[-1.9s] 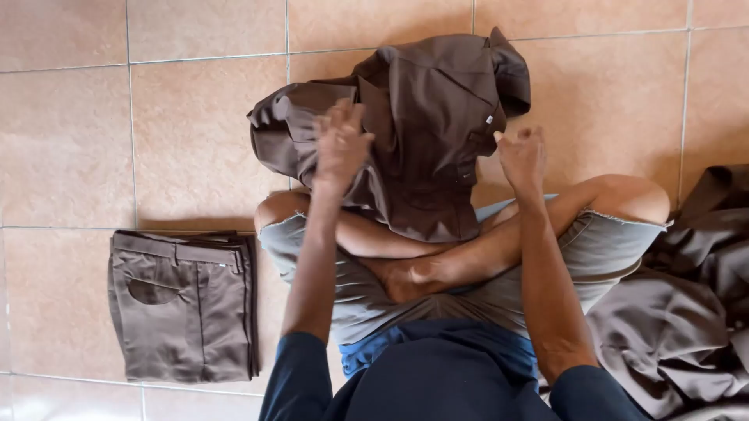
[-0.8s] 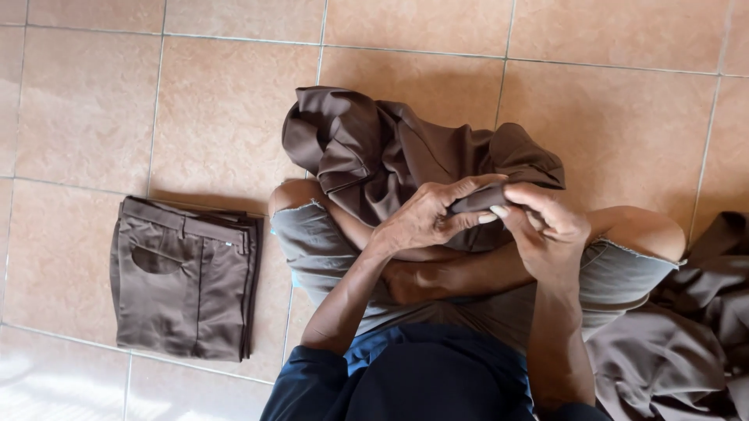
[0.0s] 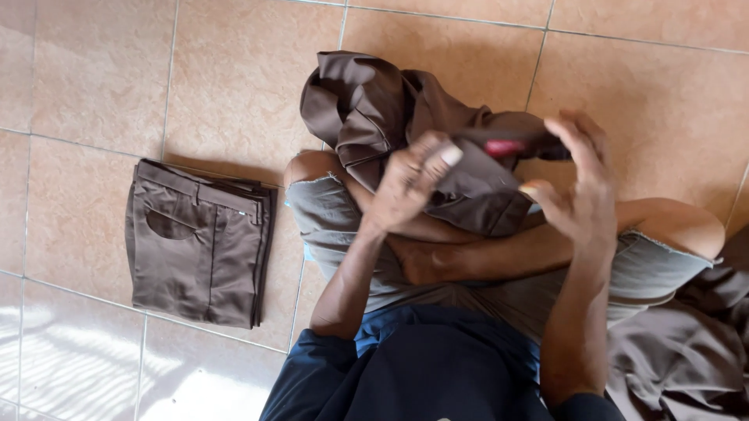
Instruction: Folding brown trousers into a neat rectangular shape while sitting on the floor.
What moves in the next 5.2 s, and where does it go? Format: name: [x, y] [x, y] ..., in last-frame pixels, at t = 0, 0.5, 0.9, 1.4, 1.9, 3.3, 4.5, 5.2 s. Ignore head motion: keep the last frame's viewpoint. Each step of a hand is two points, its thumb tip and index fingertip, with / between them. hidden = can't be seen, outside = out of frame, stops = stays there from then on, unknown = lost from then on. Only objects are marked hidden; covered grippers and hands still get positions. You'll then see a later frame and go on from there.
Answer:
brown trousers: [421, 134] [426, 122] [438, 125] [445, 150] [441, 147] [533, 36] [534, 61] [522, 79]
left hand: [456, 164]/[458, 158] [349, 74]/[364, 67] [429, 83]/[437, 76] [522, 181]/[537, 189] [508, 174]/[523, 194] [369, 70]/[362, 72] [318, 87]/[313, 91] [322, 102]/[319, 104]
right hand: [520, 187]/[539, 130] [507, 228]/[514, 199] [505, 206]/[519, 194] [542, 219]/[541, 205] [541, 209]/[546, 191] [529, 143]/[545, 100] [581, 129]/[596, 145] [541, 136]/[540, 114]

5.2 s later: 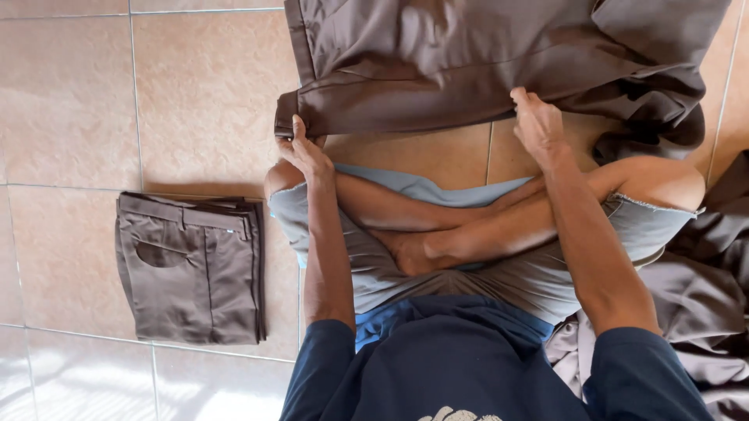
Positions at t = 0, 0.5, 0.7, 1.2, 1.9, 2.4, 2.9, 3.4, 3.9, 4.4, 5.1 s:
brown trousers: [491, 61] [496, 67] [499, 65] [496, 65] [502, 59] [506, 49] [499, 51] [417, 52] [493, 50] [469, 73] [488, 80]
left hand: [293, 120]/[291, 121] [290, 121]/[286, 119] [290, 123]/[285, 121] [291, 121]/[286, 120] [293, 121]/[291, 120] [368, 114]/[324, 103] [452, 71]/[473, 42] [314, 12]/outside [351, 140]/[364, 116] [355, 141]/[360, 132] [386, 105]/[392, 90]
right hand: [522, 115]/[516, 93] [503, 120]/[511, 111] [517, 103]/[520, 104] [498, 112]/[505, 100] [533, 85]/[533, 78] [519, 80]/[522, 75] [502, 72]/[503, 65] [517, 42]/[520, 30] [520, 154]/[521, 120] [503, 88]/[488, 69] [435, 149]/[447, 129]

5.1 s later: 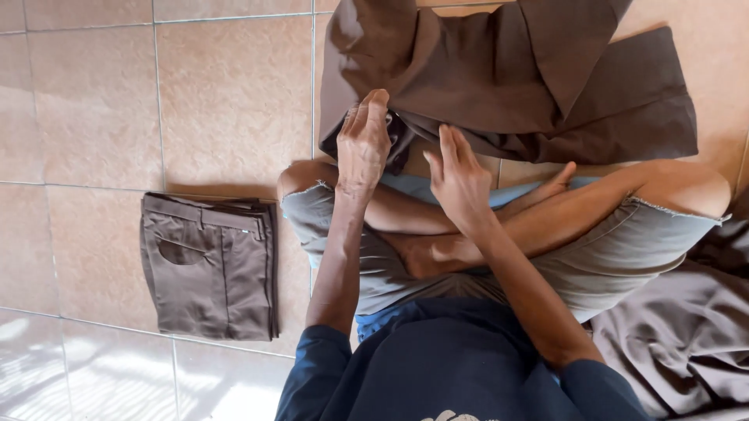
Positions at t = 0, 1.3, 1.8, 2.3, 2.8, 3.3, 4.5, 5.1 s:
brown trousers: [486, 82] [464, 22] [477, 96] [419, 78] [406, 79] [427, 86] [407, 95] [414, 80]
left hand: [381, 105]/[387, 91] [336, 46]/[333, 31] [404, 174]/[411, 135] [335, 139]/[341, 116] [494, 114]/[474, 84] [278, 83]/[261, 82] [404, 165]/[396, 142] [400, 158]/[386, 119]
right hand: [433, 150]/[445, 130] [658, 27]/outside [592, 157]/[595, 147] [519, 129]/[529, 113] [577, 98]/[589, 98] [662, 66]/[691, 65] [631, 133]/[641, 117] [533, 110]/[563, 75]

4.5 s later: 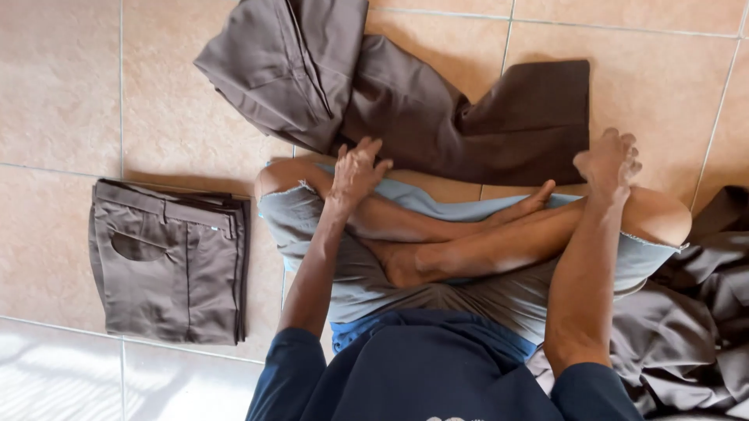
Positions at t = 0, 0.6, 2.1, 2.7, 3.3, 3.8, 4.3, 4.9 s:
brown trousers: [392, 99] [400, 86] [396, 83] [405, 87] [410, 89] [400, 91] [424, 83] [421, 79]
left hand: [385, 168]/[378, 145] [380, 162]/[370, 121] [366, 141]/[369, 147] [356, 146]/[367, 150] [372, 137]/[367, 140] [383, 110]/[378, 103] [437, 52]/[442, 44] [447, 127]/[409, 84]
right hand: [592, 155]/[602, 141] [509, 126]/[537, 96] [603, 50]/[625, 20] [625, 132]/[627, 128] [562, 106]/[577, 108] [599, 98]/[617, 97] [629, 88]/[638, 86] [563, 90]/[607, 77]

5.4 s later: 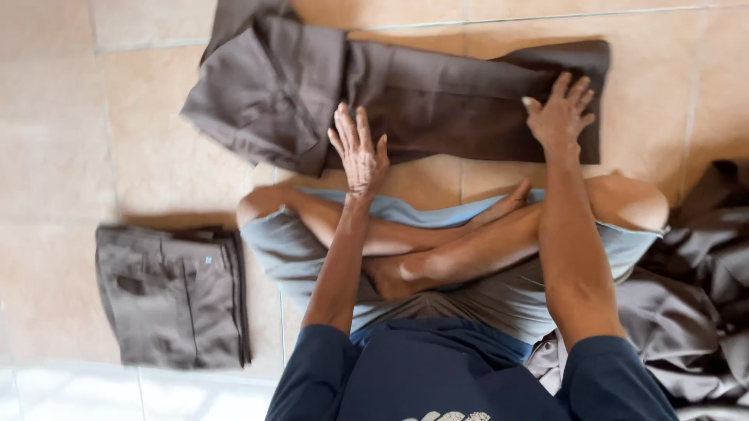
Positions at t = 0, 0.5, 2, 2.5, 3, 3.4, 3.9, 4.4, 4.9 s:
brown trousers: [386, 96] [390, 101] [395, 112] [401, 94] [364, 36] [368, 79] [381, 92] [375, 102] [369, 97]
left hand: [387, 140]/[359, 112] [355, 151]/[339, 138] [202, 105]/[208, 107] [323, 138]/[328, 124] [253, 43]/[246, 23] [298, 162]/[310, 140] [309, 172]/[317, 160] [312, 176]/[307, 170] [371, 131]/[349, 101]
right hand: [527, 100]/[564, 73] [495, 162]/[485, 123] [549, 144]/[545, 133] [568, 106]/[560, 100] outside [552, 117]/[543, 97] [537, 158]/[541, 146] [529, 143]/[551, 167] [574, 103]/[598, 88]

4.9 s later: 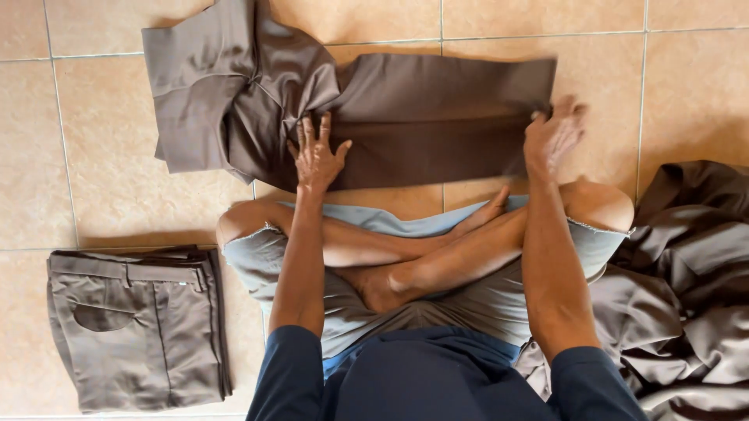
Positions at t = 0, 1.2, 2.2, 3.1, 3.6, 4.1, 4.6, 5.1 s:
brown trousers: [345, 111] [333, 122] [350, 116] [344, 124] [400, 112] [398, 114] [399, 118] [374, 124]
left hand: [348, 144]/[326, 115] [282, 154]/[274, 152] [364, 170]/[360, 170] [362, 131]/[369, 90] [403, 179]/[398, 151] [372, 160]/[366, 143] [373, 165]/[372, 137] [308, 92]/[308, 60]
right hand: [537, 118]/[558, 105] [451, 154]/[476, 119] [451, 153]/[479, 122] [476, 140]/[490, 121] [590, 115]/[601, 99] [608, 114]/[634, 112] [491, 161]/[485, 142] [512, 158]/[521, 108]

